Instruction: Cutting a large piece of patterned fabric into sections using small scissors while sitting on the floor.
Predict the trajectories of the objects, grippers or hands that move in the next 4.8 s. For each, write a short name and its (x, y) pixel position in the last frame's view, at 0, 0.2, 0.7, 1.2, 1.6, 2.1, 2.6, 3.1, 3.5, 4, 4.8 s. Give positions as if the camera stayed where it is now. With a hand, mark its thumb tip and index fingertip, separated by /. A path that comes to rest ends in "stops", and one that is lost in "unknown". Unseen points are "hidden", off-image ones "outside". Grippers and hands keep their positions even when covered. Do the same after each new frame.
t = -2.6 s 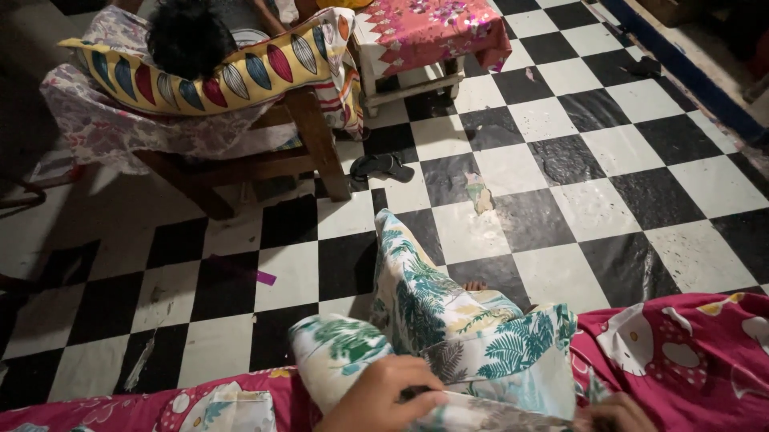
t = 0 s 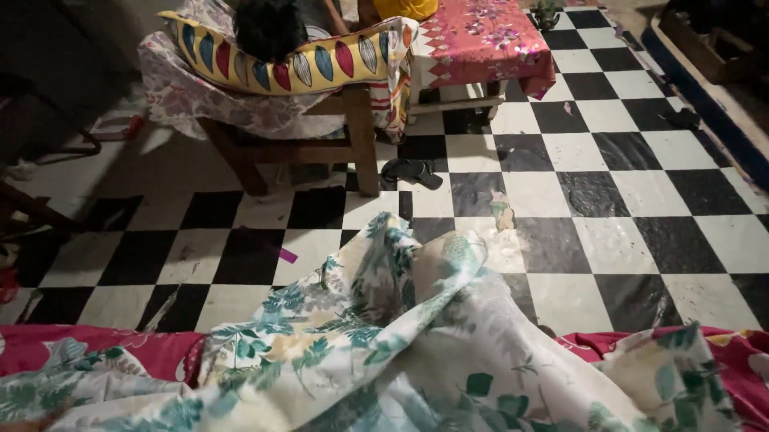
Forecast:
white fabric with green leaf print: hidden hidden hidden (367, 345) (371, 338) (391, 304) (400, 286) (410, 301) (419, 300) stops
small black scissors: hidden hidden hidden hidden hidden hidden hidden (557, 374) (564, 424) (534, 413) (534, 411)

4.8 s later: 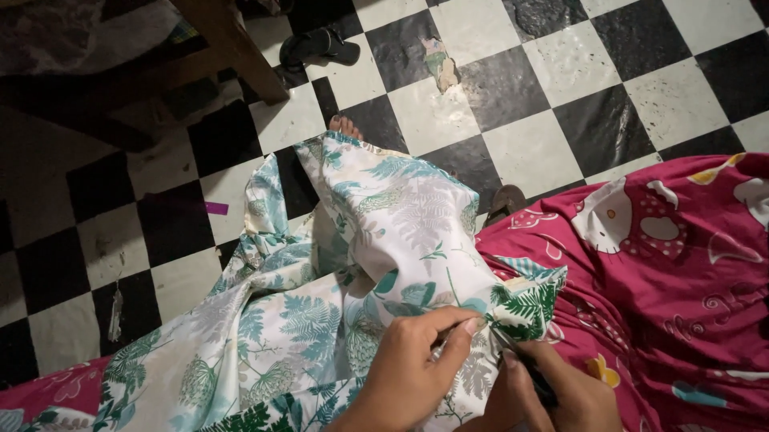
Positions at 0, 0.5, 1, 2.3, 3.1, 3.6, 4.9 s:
white fabric with green leaf print: (342, 294) (343, 294) (348, 291) (354, 290) (353, 290) (351, 290) (363, 287)
small black scissors: (526, 366) (522, 364) (505, 363) (508, 351) (508, 352) (580, 367) (528, 364)
left hand: (466, 334)/(478, 322) (472, 334)/(482, 325) (481, 341)/(487, 336) (483, 341)/(492, 334) (485, 345)/(493, 333) (482, 340)/(488, 336) (478, 339)/(479, 323)
right hand: (514, 375)/(513, 357) (512, 372)/(508, 354) (534, 364)/(499, 373) (525, 355)/(519, 394) (526, 354)/(519, 396) (549, 371)/(549, 353) (517, 371)/(516, 355)

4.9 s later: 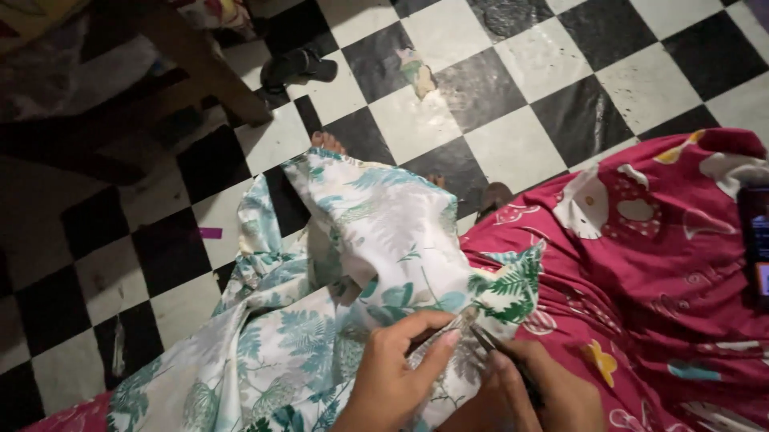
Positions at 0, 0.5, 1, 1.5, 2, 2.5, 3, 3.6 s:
small black scissors: (509, 362) (504, 363) (501, 360) (485, 346) (486, 345) (488, 344) (500, 349) (493, 342)
right hand: (499, 370)/(498, 354) (499, 370)/(497, 360) (496, 367)/(496, 353) (508, 353)/(479, 342) (502, 351)/(493, 378) (504, 350)/(495, 380) (518, 344)/(498, 374) (507, 348)/(498, 379)

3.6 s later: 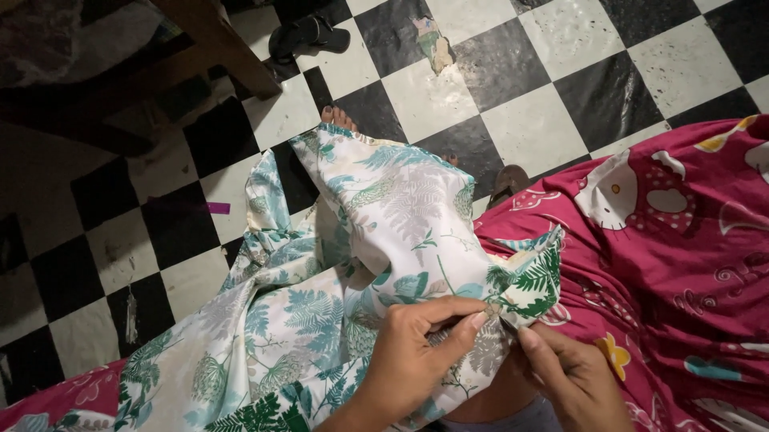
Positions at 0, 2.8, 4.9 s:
white fabric with green leaf print: (345, 288) (338, 247) (310, 293)
left hand: (477, 331)/(488, 310) (479, 305)/(504, 286) (456, 317)/(484, 285)
right hand: (529, 338)/(517, 369) (521, 271)/(506, 265) (500, 337)/(500, 323)

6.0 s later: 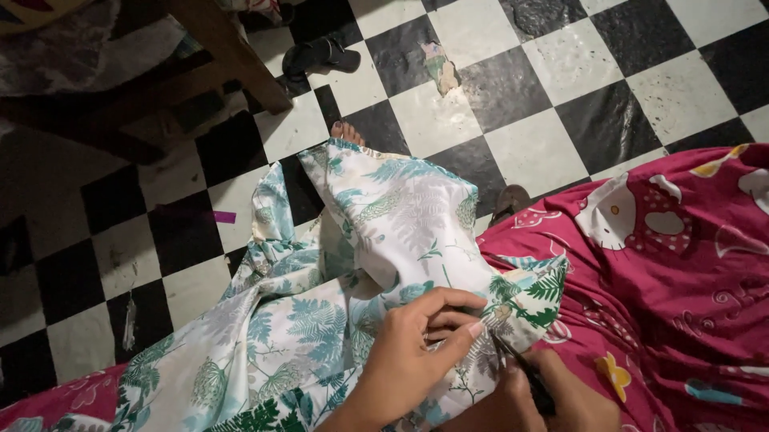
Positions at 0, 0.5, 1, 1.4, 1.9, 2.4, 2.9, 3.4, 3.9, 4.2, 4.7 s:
small black scissors: (523, 370) (505, 361) (516, 364) (509, 365) (509, 365) (511, 365) (532, 360) (573, 365) (571, 367) (586, 381) (527, 365)
left hand: (475, 335)/(483, 308) (477, 340)/(478, 323) (474, 343)/(478, 323) (464, 354)/(474, 317) (462, 354)/(476, 316) (465, 353)/(478, 320) (472, 354)/(479, 323) stops
right hand: (516, 376)/(517, 365) (526, 365)/(501, 360) (540, 369)/(511, 374) (528, 376)/(503, 363) (526, 375)/(503, 381) (526, 373)/(503, 362) (554, 365)/(524, 374) (513, 359)/(523, 347) (550, 366)/(544, 338) (562, 369)/(555, 358) (547, 382)/(534, 395)

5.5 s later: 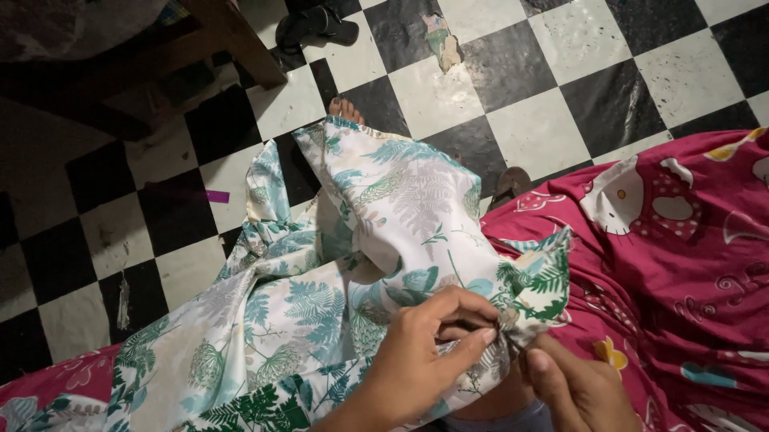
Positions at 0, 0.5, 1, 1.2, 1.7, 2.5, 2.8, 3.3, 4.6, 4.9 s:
white fabric with green leaf print: (348, 281) (349, 281) (349, 278) (348, 279) (354, 281) (373, 273) (372, 277) (387, 263) (424, 259) (397, 270)
small black scissors: (517, 347) (549, 347) (517, 350) (517, 349) (577, 385) (582, 369) (541, 367) (720, 340) (676, 344) (642, 345)
left hand: (487, 338)/(494, 322) (488, 340)/(492, 316) (485, 338)/(487, 312) (485, 339)/(488, 312) (488, 343)/(497, 316) (483, 342)/(484, 325) (498, 339)/(499, 316) (537, 323)/(538, 304) stops
right hand: (542, 360)/(519, 368) (568, 361)/(535, 362) (543, 375)/(524, 350) (542, 373)/(522, 352) (513, 368)/(524, 335) (564, 369)/(561, 328) (529, 380)/(529, 349) (690, 329)/(709, 305) (661, 314)/(745, 341) (658, 329)/(652, 325)

